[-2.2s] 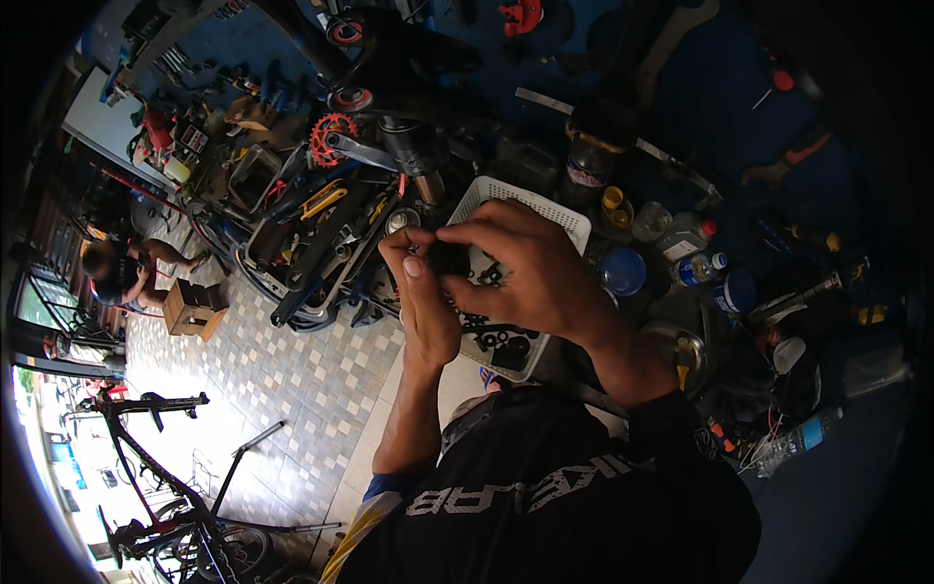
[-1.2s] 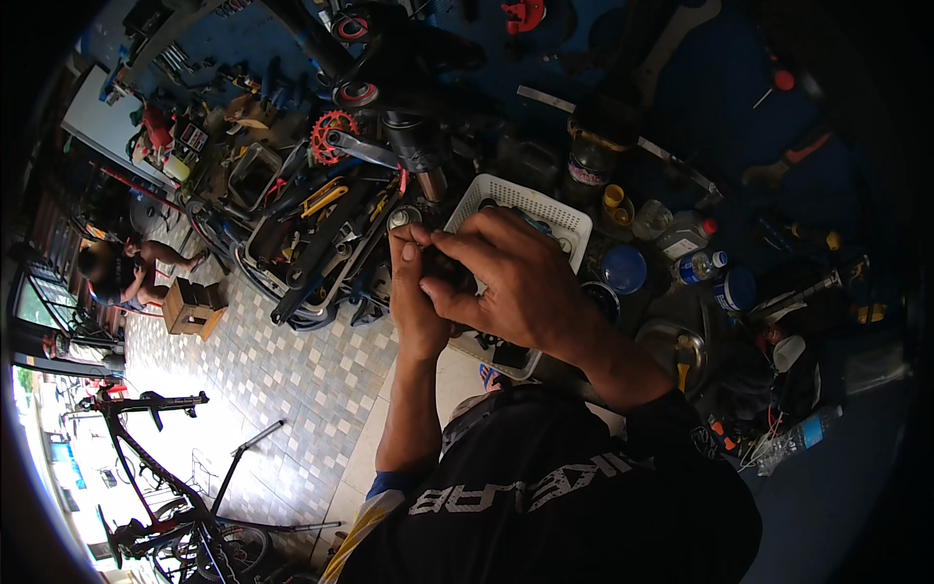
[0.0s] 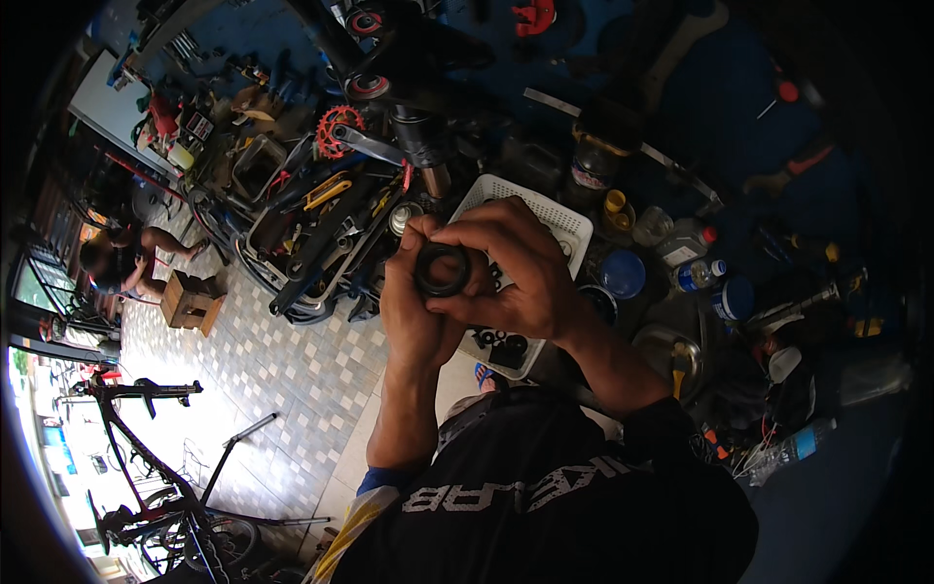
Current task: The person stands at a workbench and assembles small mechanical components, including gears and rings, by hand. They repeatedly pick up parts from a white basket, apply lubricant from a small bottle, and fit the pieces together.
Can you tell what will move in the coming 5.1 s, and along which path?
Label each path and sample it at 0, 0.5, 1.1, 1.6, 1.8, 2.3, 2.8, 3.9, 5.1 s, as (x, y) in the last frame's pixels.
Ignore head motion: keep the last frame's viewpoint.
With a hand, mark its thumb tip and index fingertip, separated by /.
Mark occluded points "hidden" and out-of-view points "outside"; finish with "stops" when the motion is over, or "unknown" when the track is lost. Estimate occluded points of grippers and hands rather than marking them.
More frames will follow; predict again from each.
black cylindrical ring-shaped component: (442, 270) (442, 272) (454, 276) (460, 288) (461, 289) (454, 287) (436, 271) (425, 281) (416, 276)
left hand: (400, 234)/(441, 229) (392, 230)/(433, 220) (403, 233)/(445, 231) (411, 242)/(452, 243) (411, 242)/(453, 246) (403, 240)/(448, 236) (380, 233)/(424, 229) (356, 270)/(403, 251) (345, 249)/(389, 246)
right hand: (439, 312)/(440, 233) (432, 315)/(429, 229) (434, 320)/(443, 229) (434, 328)/(449, 241) (431, 327)/(450, 246) (430, 334)/(447, 243) (429, 322)/(433, 234) (435, 320)/(429, 250) (465, 293)/(432, 241)

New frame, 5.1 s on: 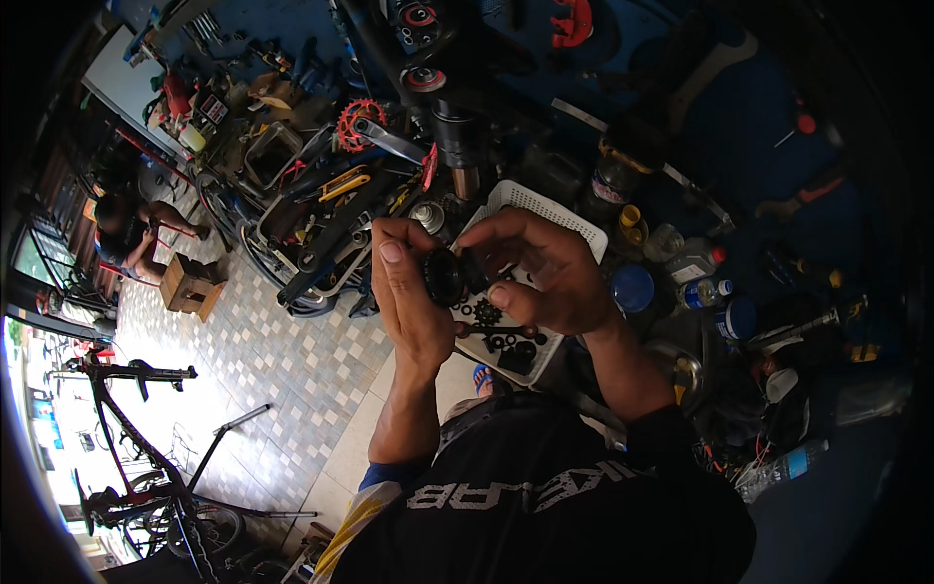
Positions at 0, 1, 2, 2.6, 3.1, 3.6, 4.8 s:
black cylindrical ring-shaped component: (448, 276) (439, 276) (441, 292) (443, 298) (430, 345) (419, 351) (426, 342)
left hand: (379, 243)/(420, 244) (373, 234)/(420, 239) (375, 241)/(435, 251) (398, 257)/(434, 251) (379, 318)/(423, 300) (336, 336)/(412, 292) (352, 314)/(412, 292)
right hand: (497, 296)/(466, 242) (453, 312)/(444, 243) (452, 331)/(450, 261) (445, 334)/(445, 266) (439, 384)/(431, 322) (419, 387)/(418, 332) (422, 384)/(419, 305)

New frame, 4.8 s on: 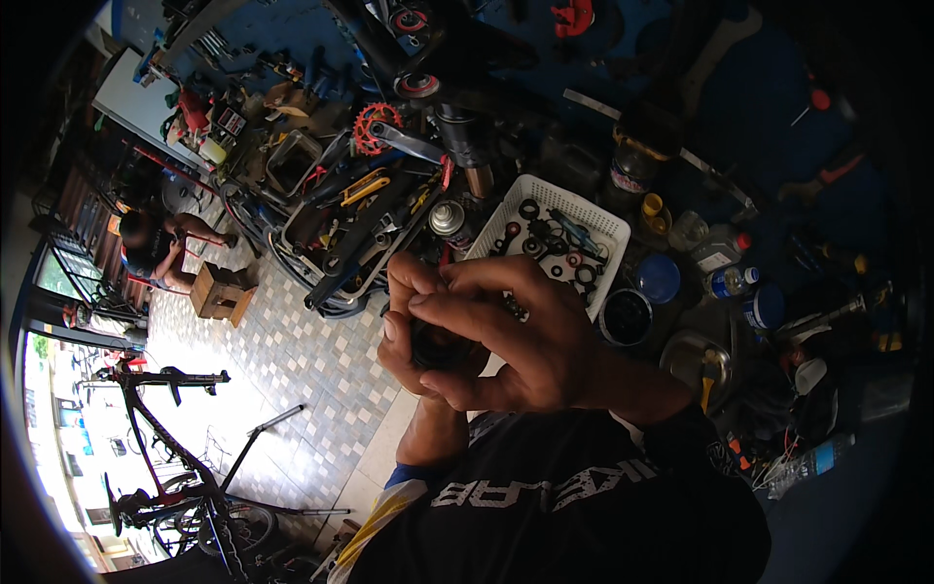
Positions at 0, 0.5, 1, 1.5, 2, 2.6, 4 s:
black cylindrical ring-shaped component: (439, 343) (441, 343) (457, 348) (464, 356) (470, 363) (478, 353) (423, 352)
left hand: (367, 318)/(427, 294) (361, 361)/(440, 302) (363, 360)/(460, 309) (393, 363)/(470, 327) (407, 373)/(476, 332) (414, 362)/(470, 327) (362, 356)/(393, 323)
right hand: (435, 385)/(429, 308) (453, 384)/(470, 261) (467, 405)/(475, 281) (470, 400)/(469, 283) (469, 397)/(477, 278) (469, 388)/(485, 280) (433, 406)/(425, 326)

